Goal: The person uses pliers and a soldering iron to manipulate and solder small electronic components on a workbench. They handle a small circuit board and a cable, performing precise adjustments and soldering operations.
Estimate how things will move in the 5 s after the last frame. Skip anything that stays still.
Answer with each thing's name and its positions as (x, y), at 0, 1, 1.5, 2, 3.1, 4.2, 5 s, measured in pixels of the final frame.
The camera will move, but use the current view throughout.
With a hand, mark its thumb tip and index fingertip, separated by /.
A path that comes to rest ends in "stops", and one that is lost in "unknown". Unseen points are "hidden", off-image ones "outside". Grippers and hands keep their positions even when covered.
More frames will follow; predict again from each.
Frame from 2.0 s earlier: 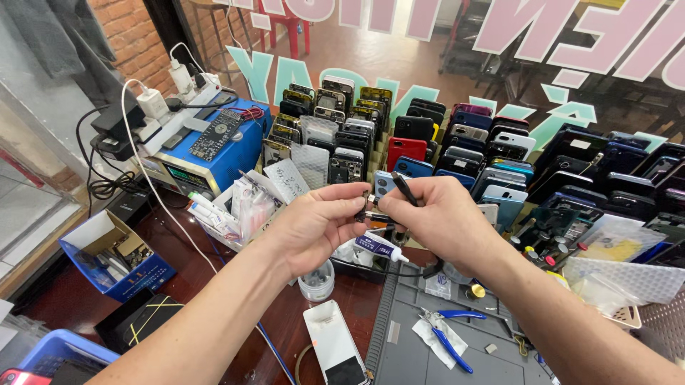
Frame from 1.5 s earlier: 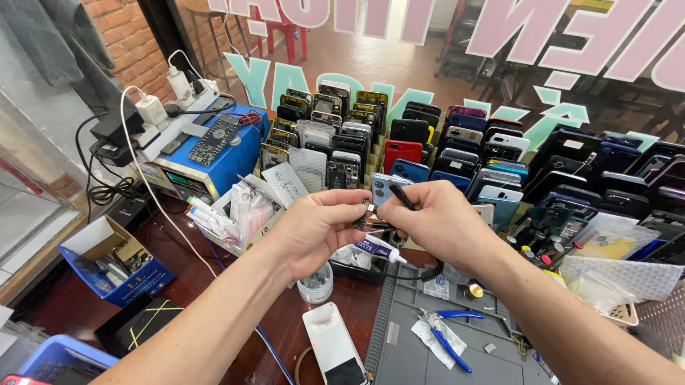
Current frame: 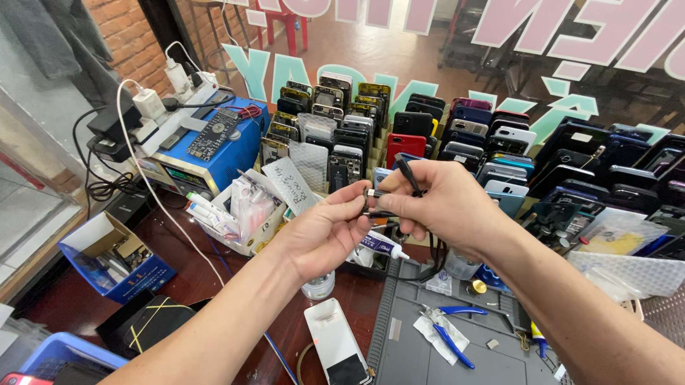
small circuit board: (364, 199) (368, 204) (369, 211) (381, 212) (436, 224) (432, 189) (427, 182)
black multi-head charging cable: (437, 257) (436, 276) (439, 274) (442, 281) (452, 345) stops
blue-handled cutting pliers: (444, 323) (444, 323) (444, 323) (444, 323) (483, 292) (533, 221) (528, 217)
left hand: (358, 196)/(366, 183) (360, 201)/(366, 190) (368, 206)/(375, 198) (379, 205)/(380, 196) (428, 221)/(429, 219) (431, 195)/(428, 190) (426, 188)/(426, 180)
right hand: (379, 202)/(379, 197) (386, 196)/(393, 222) (385, 204)/(394, 226) (408, 214)/(409, 230) (461, 285)/(462, 277) (478, 209)/(463, 217) (480, 226)/(470, 230)

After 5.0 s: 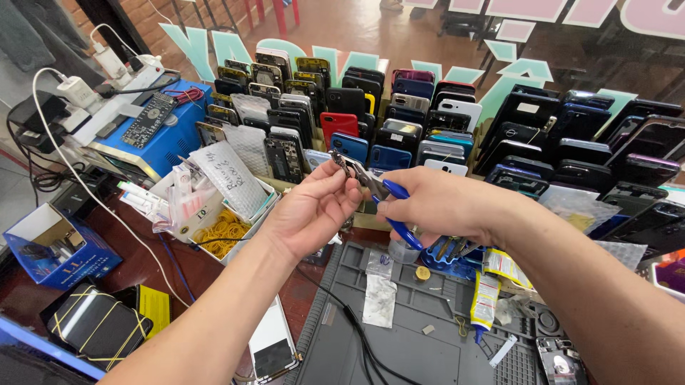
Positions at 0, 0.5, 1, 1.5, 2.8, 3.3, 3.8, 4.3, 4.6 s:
small circuit board: (341, 165) (342, 165) (344, 165) (352, 171) (356, 173) (357, 184) (364, 182) (346, 181) (352, 183)
blue-handled cutting pliers: (385, 200) (382, 207) (382, 208) (394, 213) (392, 217) (399, 188) (395, 186) (379, 207) (382, 209)
left hand: (340, 171)/(341, 162) (340, 172)/(343, 160) (342, 175)/(346, 160) (350, 179)/(352, 169) (349, 177)/(356, 174) (353, 189)/(351, 172) (356, 187)/(354, 180) (337, 178)/(341, 166) (338, 177)/(343, 177)
right hand: (377, 210)/(374, 214) (374, 217)/(376, 223) (375, 217)/(375, 224) (383, 219)/(385, 220) (378, 219)/(382, 224) (369, 197)/(376, 198) (378, 195)/(382, 198) (368, 201)/(361, 203) (369, 207)/(367, 211)

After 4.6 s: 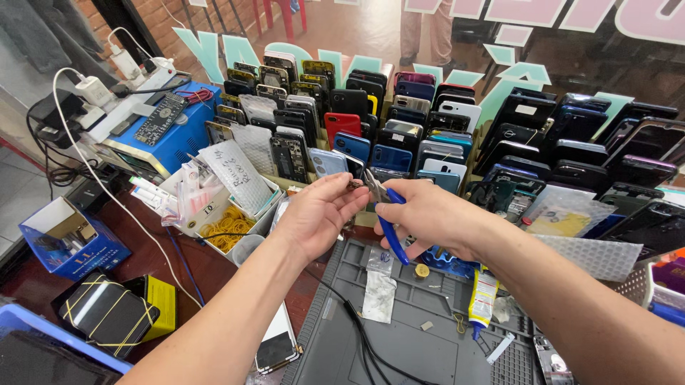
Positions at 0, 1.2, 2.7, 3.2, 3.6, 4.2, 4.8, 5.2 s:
small circuit board: (356, 183) (363, 190) (364, 186) (374, 185) (376, 187) (367, 177) (364, 180) (362, 181)
blue-handled cutting pliers: (385, 209) (387, 223) (408, 193) (397, 188) (399, 185) (400, 194) (383, 215) (382, 217)
left hand: (343, 177)/(348, 177) (358, 190)/(364, 184) (356, 178)/(366, 181) (363, 179)/(369, 180) (369, 185)/(376, 177) (356, 176)/(363, 170) stops
right hand: (373, 207)/(371, 211) (377, 217)/(376, 226) (391, 195)/(390, 189) (377, 192)/(377, 191) (382, 187)/(381, 183) (392, 194)/(382, 192) (380, 204)/(366, 212) (377, 205)/(364, 213)

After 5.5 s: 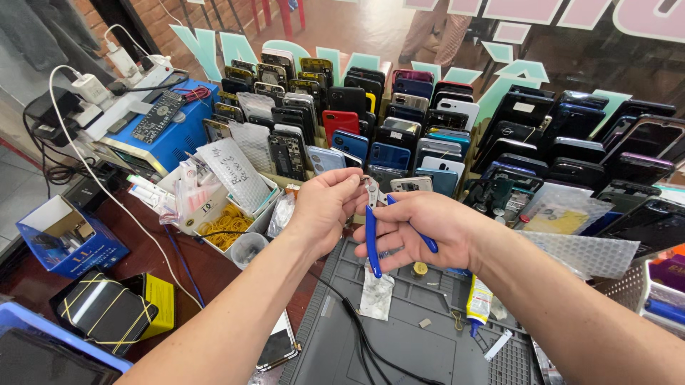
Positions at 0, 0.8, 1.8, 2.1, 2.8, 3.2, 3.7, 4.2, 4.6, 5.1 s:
small circuit board: (363, 181) (360, 202) (317, 219) (340, 234) (375, 249) (400, 260) (401, 238) (384, 220) (379, 225) (373, 229)
black multi-head charging cable: (358, 327) (358, 327) (362, 337) (378, 300) (371, 250) (362, 301) (394, 313) (381, 302) (378, 307) (377, 307)
blue-handled cutting pliers: (380, 216) (370, 237) (367, 307) stops
left hand: (353, 175)/(360, 173) (353, 195)/(361, 197) (314, 224)/(315, 216) (341, 238)/(343, 238) (346, 234)/(348, 223) (402, 259)/(405, 264) (397, 235)/(406, 240) (377, 219)/(387, 220) (369, 216)/(383, 208) (368, 219)/(383, 211)
right hand: (377, 205)/(367, 213) (365, 227)/(357, 232) (353, 339)/(371, 323) (368, 279)/(378, 277) (433, 230)/(419, 215) (451, 250)/(470, 217) (420, 251)/(409, 255) (392, 233)/(392, 234) (387, 234)/(386, 232) (384, 233)/(381, 234)

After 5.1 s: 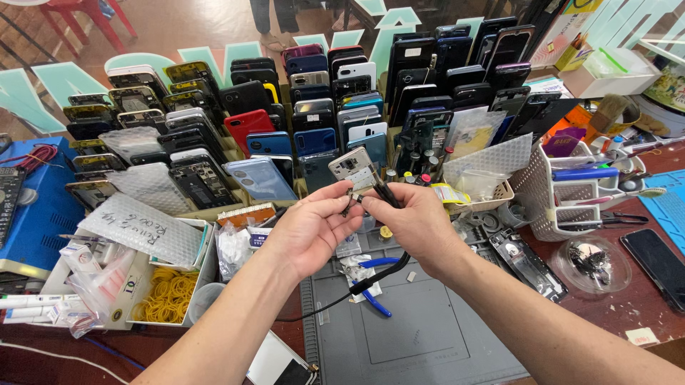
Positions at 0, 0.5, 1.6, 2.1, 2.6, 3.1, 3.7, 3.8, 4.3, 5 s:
small circuit board: (349, 203) (352, 204) (345, 198) (345, 199) (348, 202) (350, 199) (350, 199) (351, 199) (349, 190) (344, 189)
black multi-head charging cable: (399, 264) (402, 264) (397, 258) (396, 264) (402, 261) (403, 252) (404, 250) (403, 250) (402, 249) (394, 252)
right hand: (367, 201)/(361, 204) (369, 204)/(365, 206) (362, 193)/(356, 197) (364, 195)/(357, 198) (365, 199)/(362, 205) (365, 196)/(365, 202) (363, 196)/(362, 204) (363, 195)/(362, 203) (362, 191)/(363, 199) (365, 181)/(362, 194)

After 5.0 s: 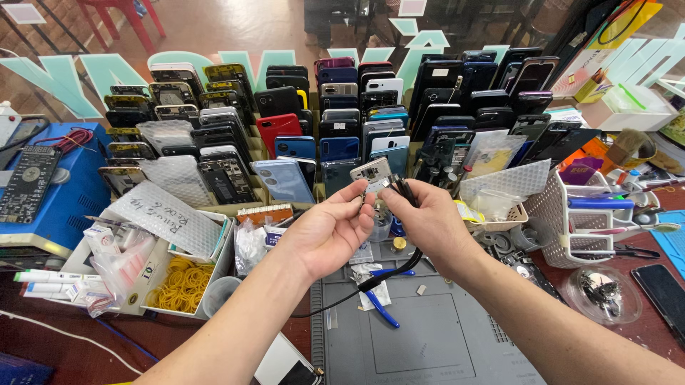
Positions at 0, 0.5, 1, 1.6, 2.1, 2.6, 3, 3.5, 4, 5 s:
small circuit board: (362, 198) (370, 211) (462, 224) (581, 226) (676, 240) outside outside outside outside outside
black multi-head charging cable: (409, 264) (408, 262) (435, 265) hidden hidden hidden hidden hidden hidden hidden
left hand: (356, 197)/(365, 183) (365, 204)/(371, 194) (465, 209)/(466, 203) (596, 209)/(591, 204) outside outside outside outside outside outside
right hand: (384, 192)/(380, 204) (410, 222)/(416, 223) (469, 233)/(467, 237) (590, 227)/(578, 227) (674, 240)/(657, 243) outside outside outside outside outside

